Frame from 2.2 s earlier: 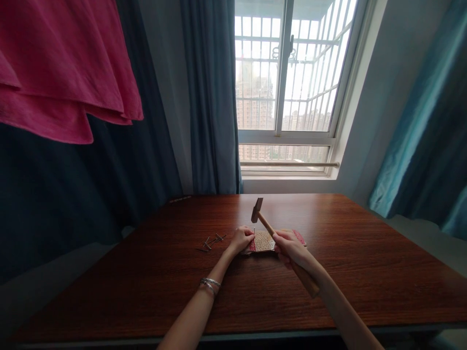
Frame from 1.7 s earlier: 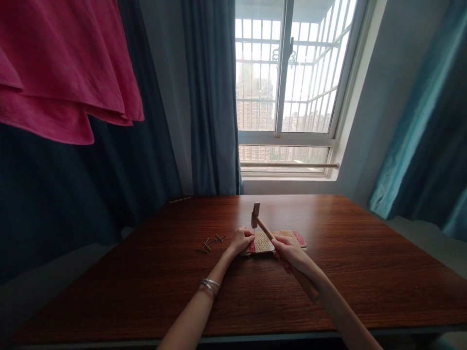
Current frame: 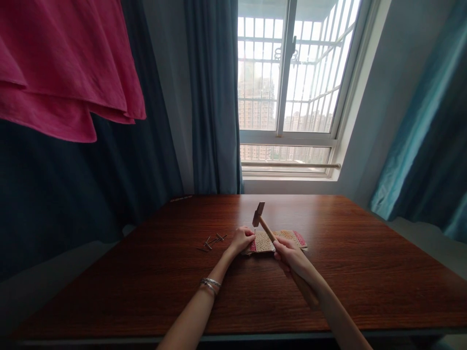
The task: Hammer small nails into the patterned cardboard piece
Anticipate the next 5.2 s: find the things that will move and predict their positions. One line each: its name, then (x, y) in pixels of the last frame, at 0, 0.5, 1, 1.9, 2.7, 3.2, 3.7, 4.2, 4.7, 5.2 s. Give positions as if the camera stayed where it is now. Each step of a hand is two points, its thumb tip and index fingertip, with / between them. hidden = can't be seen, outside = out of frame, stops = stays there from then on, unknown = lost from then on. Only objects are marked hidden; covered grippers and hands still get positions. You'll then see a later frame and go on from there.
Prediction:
wooden-handled hammer: (282, 252) (281, 250) (280, 254) (283, 250) (286, 251) (295, 245) (321, 247) (316, 248) stops
left hand: (254, 236)/(256, 237) (254, 235)/(256, 237) (254, 235)/(255, 237) (253, 236)/(255, 236) (249, 231)/(252, 230) (241, 227)/(246, 226) (254, 242)/(253, 231) (252, 257)/(251, 228) (253, 254)/(251, 227) (210, 240)/(209, 242)
right hand: (274, 241)/(271, 245) (273, 241)/(270, 245) (272, 242)/(272, 248) (276, 240)/(272, 241) (279, 241)/(274, 242) (291, 238)/(288, 234) (317, 245)/(320, 245) (313, 245)/(318, 249) (312, 246)/(317, 248) (317, 242)/(317, 248)

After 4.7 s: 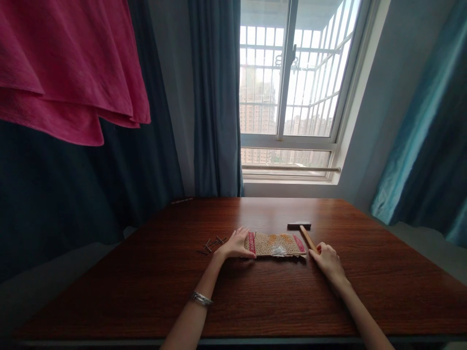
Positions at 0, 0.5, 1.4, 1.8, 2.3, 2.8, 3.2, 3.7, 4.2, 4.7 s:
small metal nail: hidden hidden (207, 245) (243, 231) (268, 237) (274, 230) (271, 225) (261, 229) (258, 231) (257, 232)
left hand: (254, 258)/(252, 231) (211, 243)/(210, 245) (207, 250)/(205, 254) (245, 226)/(245, 227) (269, 235)/(269, 236) (259, 246)/(254, 227) (257, 259)/(251, 229) (256, 257)/(250, 228) (256, 256)/(251, 229) (255, 251)/(251, 229)
right hand: (313, 250)/(317, 253) (317, 246)/(317, 252) (319, 248)/(318, 251) (296, 235)/(292, 233) (272, 239)/(270, 241) (275, 232)/(273, 234) (271, 225)/(269, 227) (262, 229)/(261, 231) (259, 231)/(258, 231) (259, 232)/(257, 232)

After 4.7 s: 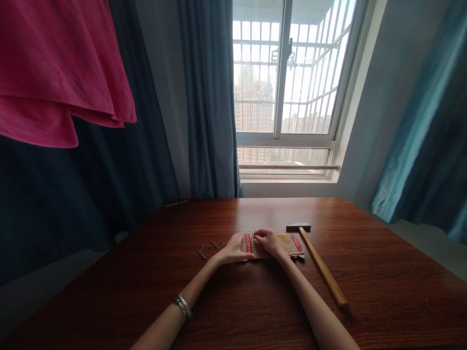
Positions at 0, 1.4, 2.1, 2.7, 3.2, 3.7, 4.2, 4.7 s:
wooden-handled hammer: (318, 261) (318, 261) (317, 258) (318, 254) (299, 255) (283, 253) stops
left hand: (251, 257)/(247, 232) (253, 239)/(253, 240) stops
right hand: (256, 236)/(254, 236) (256, 237)/(254, 237) (312, 245)/(315, 241) (310, 242)/(311, 244) (284, 237)/(284, 240) (269, 237)/(268, 240) (267, 235)/(263, 235) (267, 235)/(263, 232)

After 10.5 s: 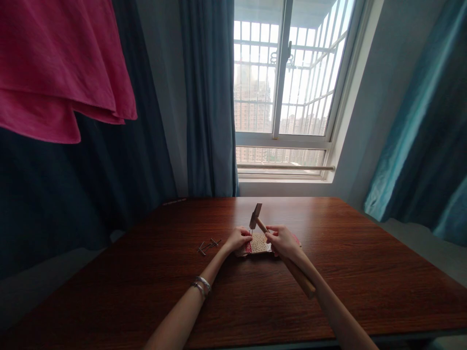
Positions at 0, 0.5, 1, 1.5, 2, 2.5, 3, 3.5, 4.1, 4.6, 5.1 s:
right hand: (266, 233)/(263, 226) (271, 231)/(270, 225) (272, 230)/(273, 225) (271, 235)/(271, 230) (270, 237)/(270, 231) (270, 238)/(269, 231) (270, 238)/(269, 232) (271, 234)/(270, 227) (267, 232)/(262, 228) (265, 232)/(260, 228) (266, 232)/(262, 224)

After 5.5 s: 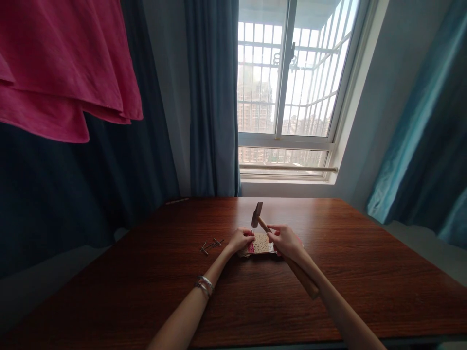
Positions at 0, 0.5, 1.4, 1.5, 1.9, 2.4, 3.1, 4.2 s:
right hand: (269, 234)/(265, 225) (268, 235)/(265, 226) (268, 236)/(264, 227) (269, 235)/(266, 226) (274, 227)/(275, 221) (276, 230)/(277, 224) (276, 232)/(278, 226) (268, 230)/(264, 228)

